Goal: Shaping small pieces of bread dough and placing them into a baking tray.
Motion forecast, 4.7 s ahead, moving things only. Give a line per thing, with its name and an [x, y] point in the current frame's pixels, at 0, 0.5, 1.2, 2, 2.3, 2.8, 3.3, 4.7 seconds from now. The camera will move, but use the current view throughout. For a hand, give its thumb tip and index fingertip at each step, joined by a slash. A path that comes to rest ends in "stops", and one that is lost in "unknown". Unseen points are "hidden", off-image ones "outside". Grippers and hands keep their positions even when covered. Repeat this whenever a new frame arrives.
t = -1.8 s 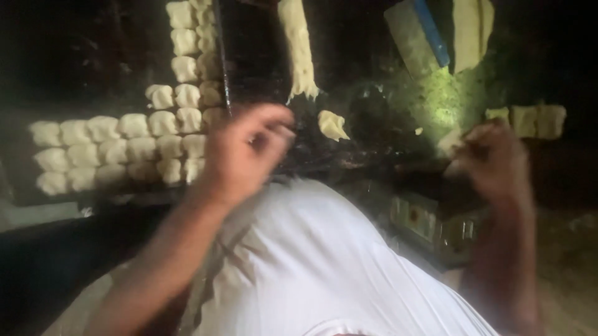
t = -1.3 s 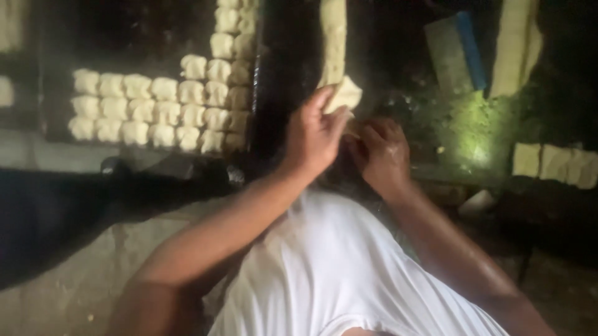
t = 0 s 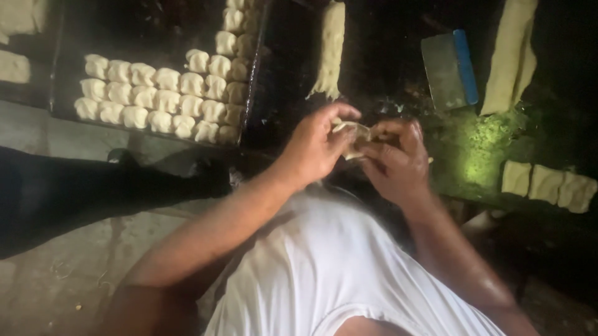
small dough piece: [353, 138] [362, 138] [289, 139] [155, 74] [175, 73] [203, 72] hidden [183, 68]
small dough piece: [517, 178] [517, 178] [517, 178] [517, 178] [517, 178] [517, 178] [517, 178] [372, 140]
left hand: [356, 134]/[364, 123] [353, 151]/[343, 148] [292, 132]/[295, 111] [173, 82]/[164, 66] [208, 86]/[214, 74] [216, 68]/[221, 59] [211, 62]/[214, 50] [367, 129]/[378, 129]
right hand: [363, 156]/[364, 144] [375, 133]/[377, 123] [316, 129]/[324, 132] [207, 53]/[211, 55] [264, 62]/[261, 55] [394, 140]/[389, 133] [429, 166]/[429, 157] [369, 163]/[387, 141]

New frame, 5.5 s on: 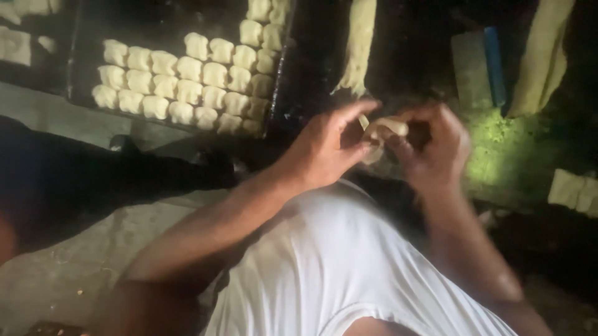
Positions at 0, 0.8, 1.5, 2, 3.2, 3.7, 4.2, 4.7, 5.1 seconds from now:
small dough piece: [383, 133] [245, 113] [213, 76] [192, 52] [128, 49] stops
small dough piece: [565, 189] [565, 189] [565, 189] hidden [359, 140] [361, 147] [329, 134] [337, 131] [302, 130]
tiny dough scrap: hidden hidden hidden hidden hidden hidden [384, 195] [420, 54] [420, 54]
left hand: [372, 143]/[377, 103] [270, 120]/[251, 77] [200, 55]/[206, 43] [191, 51]/[204, 43] [358, 136]/[368, 139] [370, 156]/[365, 143] [322, 135]/[310, 137] [328, 146]/[319, 122] [299, 129]/[307, 121]
right hand: [383, 130]/[408, 114] [278, 114]/[265, 106] [262, 27]/[255, 11] [445, 131]/[439, 121] [365, 164]/[374, 134] [377, 136]/[375, 117] [442, 219]/[418, 184] [345, 119]/[349, 108] [319, 145]/[313, 138]

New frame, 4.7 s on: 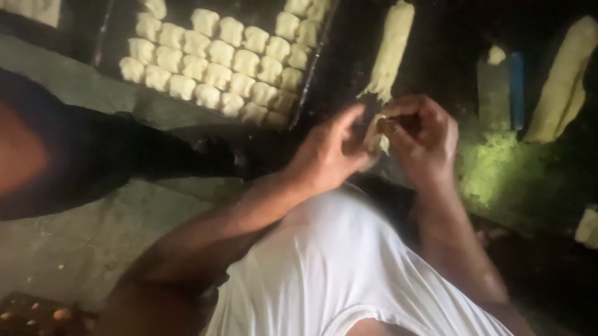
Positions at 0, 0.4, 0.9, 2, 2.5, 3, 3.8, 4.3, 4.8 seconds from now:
small dough piece: [377, 133] [339, 129] [263, 107] hidden hidden [154, 15] stops
small dough piece: [589, 228] [589, 228] [589, 228] hidden [511, 204] [363, 142] [379, 157] [351, 138] [328, 133]
left hand: [372, 147]/[365, 123] [347, 127]/[354, 120] [270, 115]/[248, 70] [348, 131]/[359, 114] [382, 161]/[393, 137] [353, 128]/[364, 137] [361, 162]/[349, 160] [339, 153]/[324, 150] [335, 133]/[346, 122]
right hand: [387, 123]/[391, 113] [363, 145]/[362, 137] [289, 93]/[294, 90] [578, 193]/[582, 179] [521, 208]/[545, 199] [355, 161]/[370, 141] [397, 161]/[408, 158] [374, 148]/[386, 117] [331, 165]/[349, 136]

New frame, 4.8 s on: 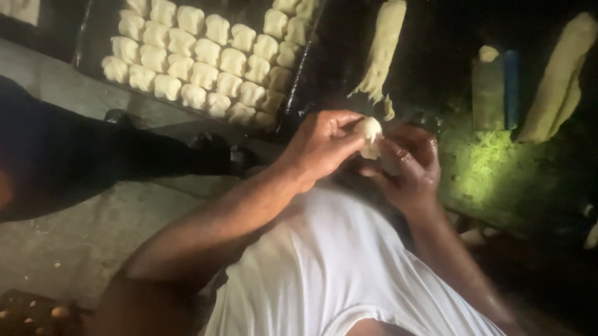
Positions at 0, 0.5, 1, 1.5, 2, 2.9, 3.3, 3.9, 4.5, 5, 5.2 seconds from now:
short dough log with torn end: [382, 50] [382, 50] [382, 50] [382, 50] [401, 76] [531, 80] stops
long flat dough strip: [557, 79] [557, 79] [557, 79] [557, 79] [557, 79] [568, 90] [595, 108] outside [511, 173] [585, 181] [554, 181]
small dough piece: [369, 136] [317, 125] [273, 24] hidden hidden [289, 17] stops
left hand: [364, 134]/[374, 122] [334, 131]/[324, 131] [261, 88]/[240, 45] [292, 34]/[293, 29] [328, 71]/[343, 12] [386, 100]/[394, 65] [397, 122]/[413, 88] [486, 177]/[507, 136] [399, 149]/[404, 136] [440, 184]/[437, 172] [448, 183]/[446, 171]
right hand: [359, 166]/[380, 137] [349, 113]/[332, 79] [292, 23]/[301, 22] [408, 53]/[394, 41] [428, 47]/[446, 23] [543, 114]/[552, 100] unknown

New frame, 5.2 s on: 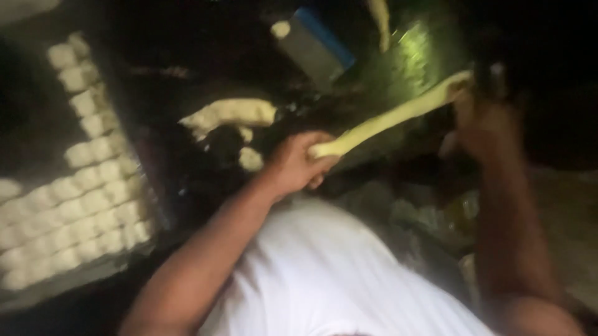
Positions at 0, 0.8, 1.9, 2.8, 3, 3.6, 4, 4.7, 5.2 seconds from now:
dough scraper with blue handle: [314, 48] [314, 48] [314, 48] [314, 48] [358, 0] [410, 42] [372, 128] [476, 85] [508, 45]
long flat dough strip: [392, 116] [399, 114] [358, 111] [358, 111] [358, 111] [358, 111] [358, 111] hidden hidden
left hand: [336, 157]/[335, 141] [327, 147]/[315, 135] [287, 146]/[280, 129] [276, 146]/[269, 130] [275, 148]/[269, 132] [280, 147]/[271, 131] [296, 148]/[292, 134] [316, 146]/[311, 138] [322, 151]/[318, 143]
right hand: [458, 95]/[456, 83] [414, 113]/[414, 94] [387, 128]/[383, 109] [378, 92]/[382, 75] [374, 38]/outside [422, 57]/[421, 43] [393, 130]/[396, 113] [464, 90]/[467, 72] [500, 57]/[508, 52]

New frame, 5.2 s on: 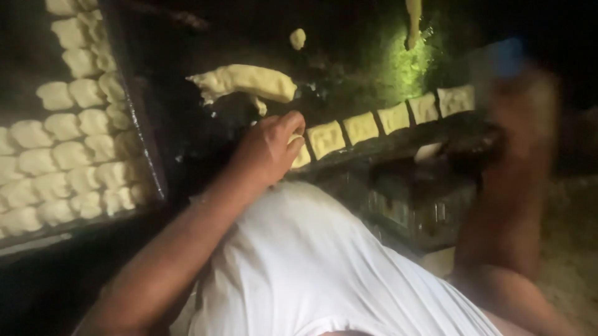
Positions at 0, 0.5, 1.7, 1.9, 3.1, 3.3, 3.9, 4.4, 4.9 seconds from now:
dough scraper with blue handle: [495, 70] [379, 34] [277, 72] stops
small dough piece: [299, 152] [307, 155] [249, 121] [244, 128] [246, 130] [247, 125] [251, 101] [254, 101] [245, 119]
left hand: [301, 142]/[297, 133] [298, 153]/[305, 145] [244, 132]/[250, 119] [247, 136]/[248, 125] [247, 136]/[255, 121] [255, 136]/[262, 120] [261, 106]/[247, 84] [260, 116]/[256, 89] [248, 128]/[248, 106]
right hand: [486, 82]/[494, 79] [395, 34]/[414, 0] [270, 119]/[274, 110] [253, 119]/[255, 103] [270, 124]/[257, 121] [280, 129]/[261, 128] [269, 138]/[262, 128] [290, 131]/[283, 114] [277, 135]/[278, 131]

